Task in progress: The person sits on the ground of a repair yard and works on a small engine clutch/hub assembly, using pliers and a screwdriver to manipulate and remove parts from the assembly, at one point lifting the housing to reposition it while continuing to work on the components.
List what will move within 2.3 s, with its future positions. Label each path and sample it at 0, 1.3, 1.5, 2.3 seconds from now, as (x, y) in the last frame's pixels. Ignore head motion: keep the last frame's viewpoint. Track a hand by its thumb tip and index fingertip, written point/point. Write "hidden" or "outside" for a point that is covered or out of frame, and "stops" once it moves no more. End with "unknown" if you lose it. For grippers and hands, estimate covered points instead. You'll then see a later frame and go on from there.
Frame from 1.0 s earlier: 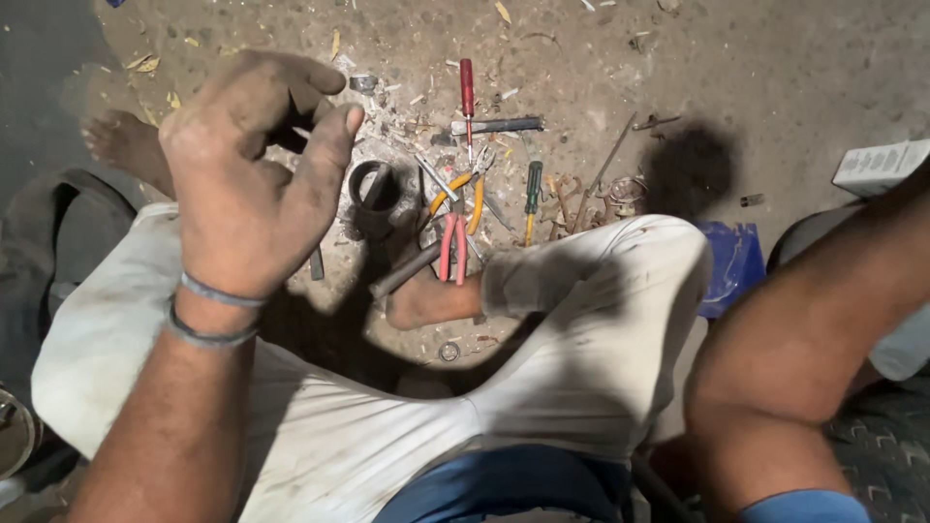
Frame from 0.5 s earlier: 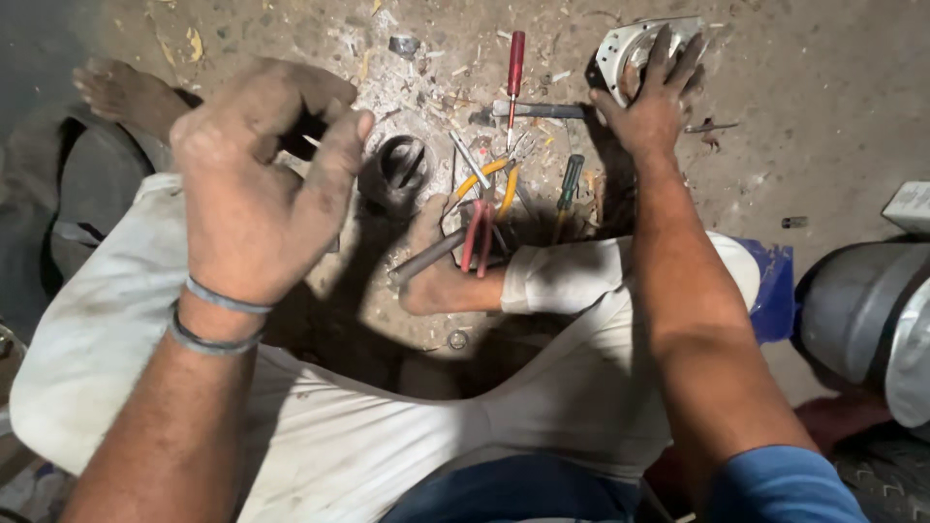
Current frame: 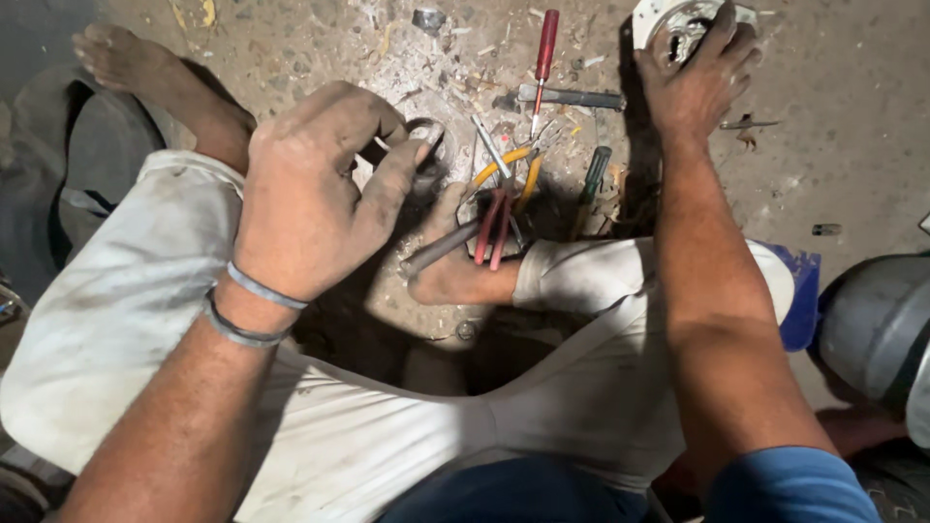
silver metal housing cover: (683, 29) (577, 171) (567, 196) hidden
left hand: (411, 146)/(389, 143) (497, 202)/(488, 168) (493, 206)/(480, 170) (430, 231)/(421, 201)
right hand: (647, 63)/(739, 6) (580, 139)/(588, 123) (547, 185)/(562, 153) (641, 69)/(713, 3)

